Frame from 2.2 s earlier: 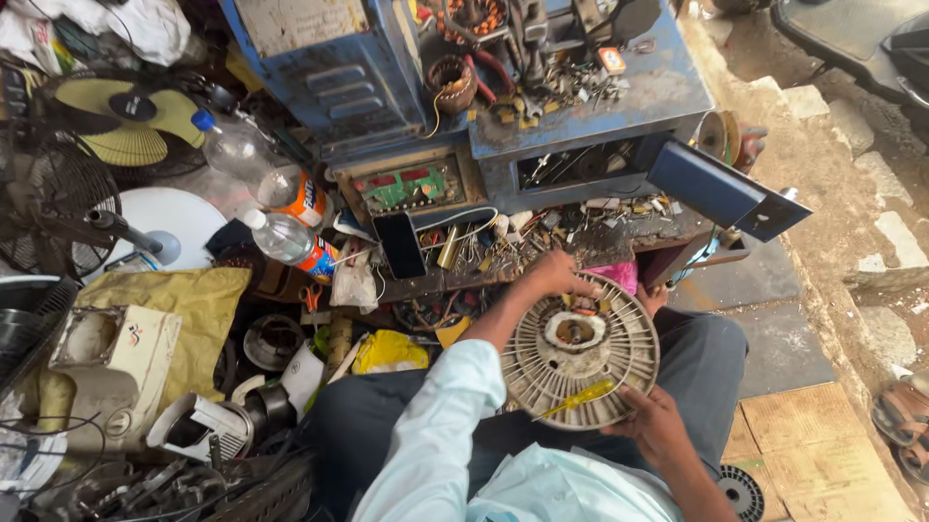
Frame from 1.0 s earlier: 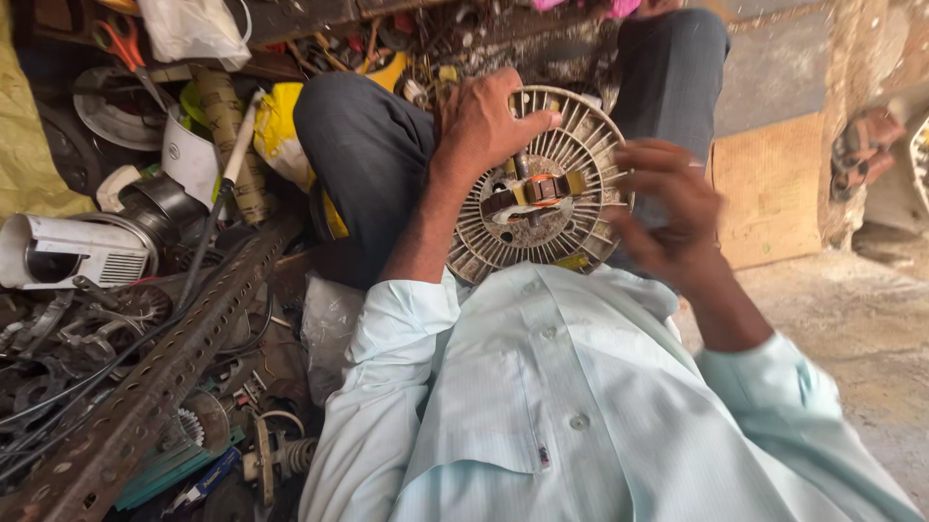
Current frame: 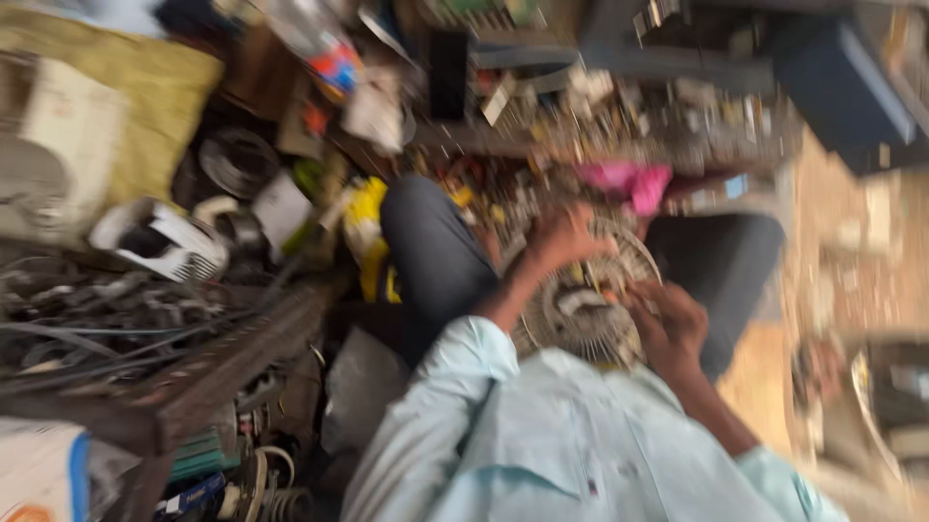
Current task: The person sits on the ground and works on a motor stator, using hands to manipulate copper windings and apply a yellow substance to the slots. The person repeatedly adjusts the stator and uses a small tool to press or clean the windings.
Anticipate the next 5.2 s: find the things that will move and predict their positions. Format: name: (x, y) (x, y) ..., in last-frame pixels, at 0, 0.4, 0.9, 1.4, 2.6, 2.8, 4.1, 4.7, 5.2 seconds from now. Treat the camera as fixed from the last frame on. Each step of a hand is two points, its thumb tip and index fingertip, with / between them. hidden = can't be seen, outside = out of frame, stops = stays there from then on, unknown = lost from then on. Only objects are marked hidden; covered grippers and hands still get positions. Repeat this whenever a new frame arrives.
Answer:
round ribbed plastic spool: (586, 297) (582, 310) (582, 310) (578, 313) (633, 285) stops
motor stator with shaft and copper windings: (586, 302) (578, 309) (587, 314) (594, 320) (645, 285) stops
left hand: (611, 247)/(585, 222) (607, 254)/(578, 228) (607, 261)/(577, 240) (606, 261)/(574, 240) (601, 283)/(604, 265) (567, 269)/(570, 259) (627, 264)/(619, 263) (639, 300)/(642, 291) (647, 328)/(647, 317)
right hand: (626, 299)/(634, 287) (621, 306)/(624, 292) (621, 310)/(625, 296) (625, 308)/(625, 295) (640, 287)/(621, 285) (645, 284)/(626, 281) (681, 294)/(693, 293) (661, 388)/(656, 372) (651, 289)/(652, 276)

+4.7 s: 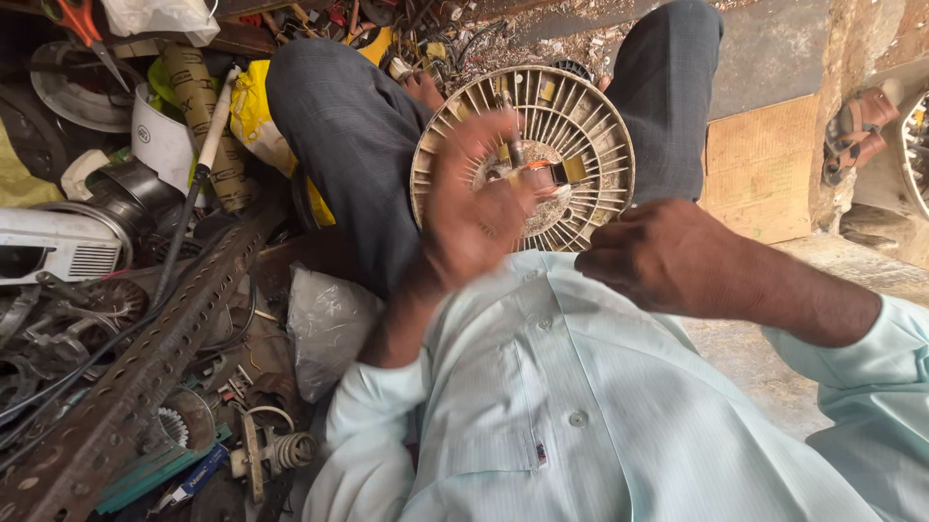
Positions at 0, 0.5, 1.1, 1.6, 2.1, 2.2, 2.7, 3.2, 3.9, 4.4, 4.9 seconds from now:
left hand: (544, 190)/(545, 178) (564, 221)/(560, 209) (535, 233)/(525, 230) (534, 232)/(523, 227) (535, 118)/(517, 119) (536, 103)/(518, 104) (531, 143)/(529, 137) (533, 184)/(520, 181) (533, 183)/(519, 176) (551, 224)/(552, 224) (568, 139)/(543, 129)
right hand: (595, 282)/(588, 264) (555, 174)/(552, 159) (639, 59)/(628, 44) (587, 33)/(587, 24) unknown

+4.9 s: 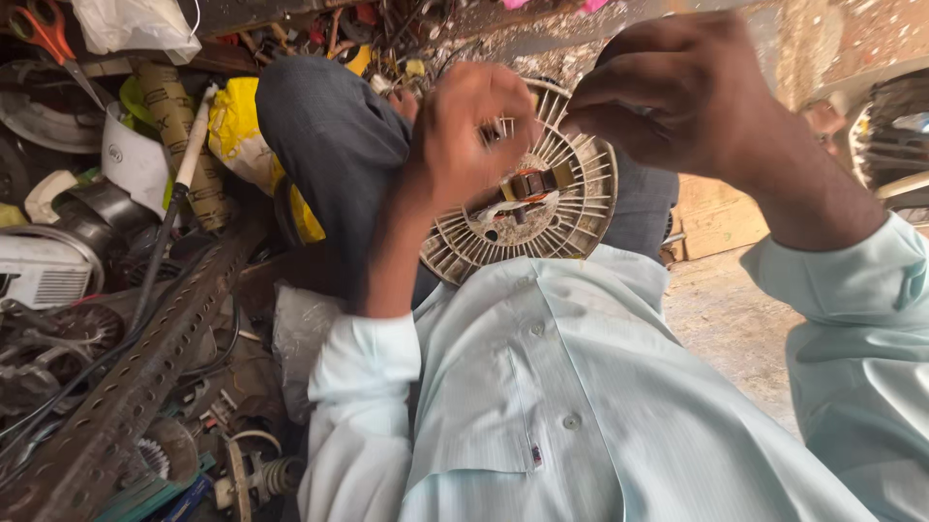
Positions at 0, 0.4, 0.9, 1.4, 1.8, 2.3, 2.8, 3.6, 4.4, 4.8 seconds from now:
left hand: (549, 147)/(524, 139) (540, 198)/(521, 197) (540, 247)/(542, 235) (532, 116)/(500, 115) (510, 139)/(502, 135) (504, 182)/(489, 181) (527, 184)/(531, 174) (541, 253)/(534, 244) (521, 165)/(509, 165) (538, 227)/(539, 213)
right hand: (570, 123)/(581, 108) (557, 77)/(561, 62) (543, 175)/(555, 162) (646, 28)/(642, 22) (584, 279)/(563, 270) (552, 86)/(548, 74) (574, 272)/(575, 259) (532, 175)/(525, 162) (538, 109)/(538, 97) (565, 230)/(556, 222)

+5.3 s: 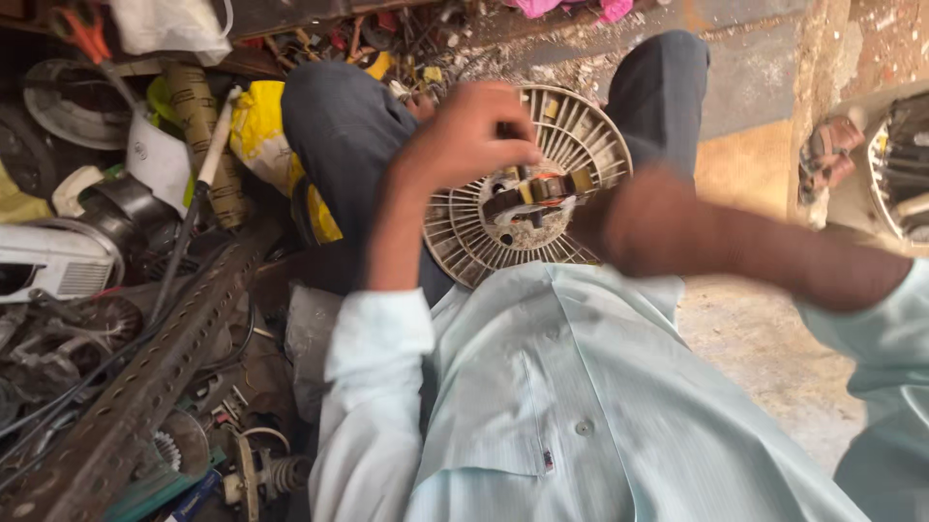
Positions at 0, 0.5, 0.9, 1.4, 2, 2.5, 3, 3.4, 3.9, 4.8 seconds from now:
left hand: (537, 144)/(522, 136) (542, 163)/(517, 162) (540, 255)/(539, 238) (543, 161)/(533, 148) (528, 102)/(533, 94) (535, 217)/(542, 209) (514, 183)/(499, 185) (530, 224)/(535, 212) (527, 145)/(516, 136) (529, 186)/(507, 188)
right hand: (599, 240)/(596, 229) (579, 96)/(575, 87) (553, 209)/(531, 205) (569, 146)/(566, 136) (598, 178)/(591, 173) (606, 334)/(601, 323) (545, 115)/(542, 106) (577, 230)/(576, 226) (593, 201)/(582, 191) (561, 104)/(559, 93)

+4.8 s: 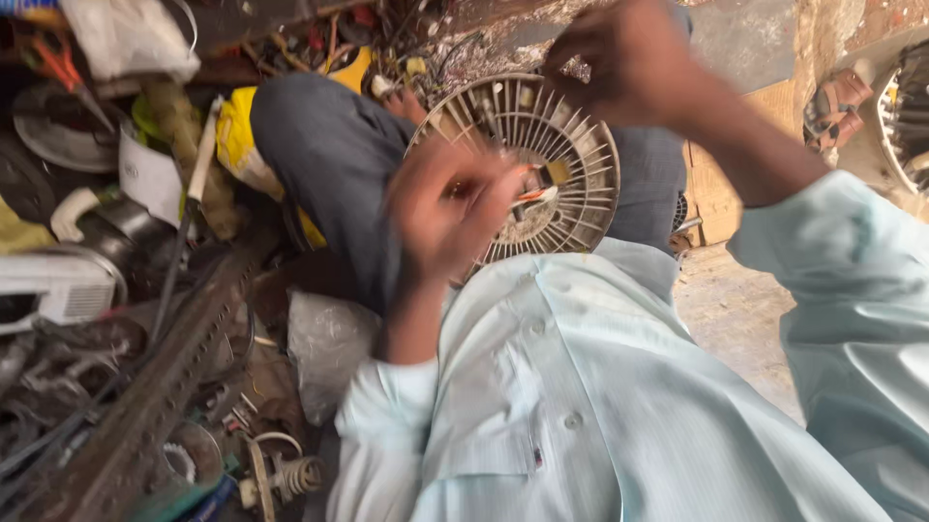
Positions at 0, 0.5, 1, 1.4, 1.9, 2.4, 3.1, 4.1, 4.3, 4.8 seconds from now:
left hand: (524, 186)/(501, 188) (538, 243)/(533, 241) (559, 243)/(545, 223) (523, 188)/(501, 186) (528, 248)/(523, 240) (511, 182)/(501, 164) (517, 193)/(512, 188) (521, 182)/(502, 180) (516, 158)/(508, 150) (525, 239)/(516, 235)
right hand: (556, 100)/(553, 90) (536, 180)/(527, 165) (572, 184)/(536, 179) (562, 108)/(557, 96) (531, 170)/(527, 156) (581, 266)/(576, 254) (568, 263)/(554, 257) (540, 110)/(540, 100) (585, 228)/(589, 219) (531, 156)/(522, 142)

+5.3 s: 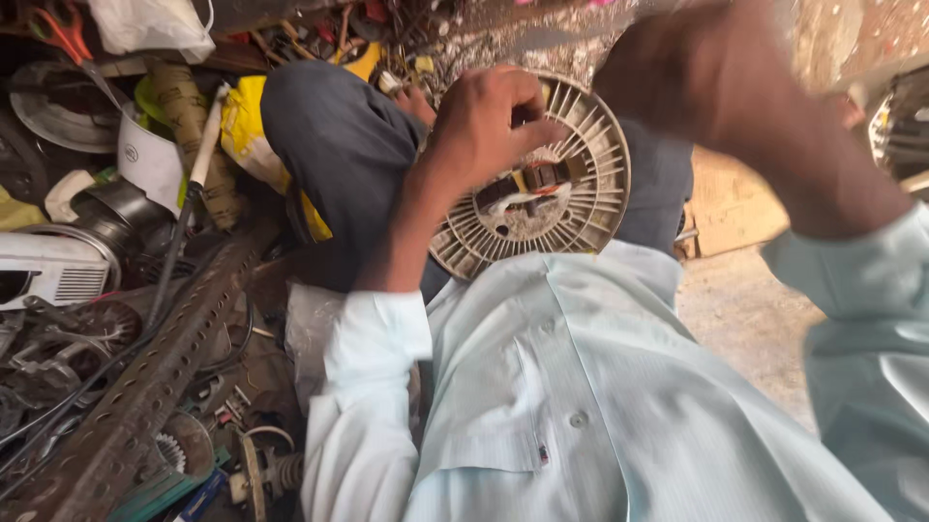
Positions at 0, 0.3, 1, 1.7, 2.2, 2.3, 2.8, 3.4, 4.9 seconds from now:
round ribbed plastic spool: (525, 175) (525, 175) (525, 175) (514, 179) (515, 149) (517, 149) (525, 145) (526, 159) (526, 159)
motor stator with shaft and copper windings: (528, 184) (528, 184) (528, 184) (534, 180) (553, 137) (560, 129) (567, 130) (533, 169) (532, 237)
left hand: (556, 139)/(526, 131) (540, 216)/(538, 202) (531, 190)/(533, 176) (518, 212)/(513, 189) (531, 216)/(519, 195) (524, 210)/(512, 183) (530, 212)/(522, 173) (461, 123)/(446, 99) (490, 281)/(488, 275)
right hand: (606, 111)/(593, 99) (588, 244)/(592, 232) (594, 266)/(586, 254) (580, 127)/(587, 84) (569, 110)/(566, 90) (565, 111)/(563, 90) (571, 99)/(563, 80) (592, 169)/(586, 138) (592, 259)/(596, 247)

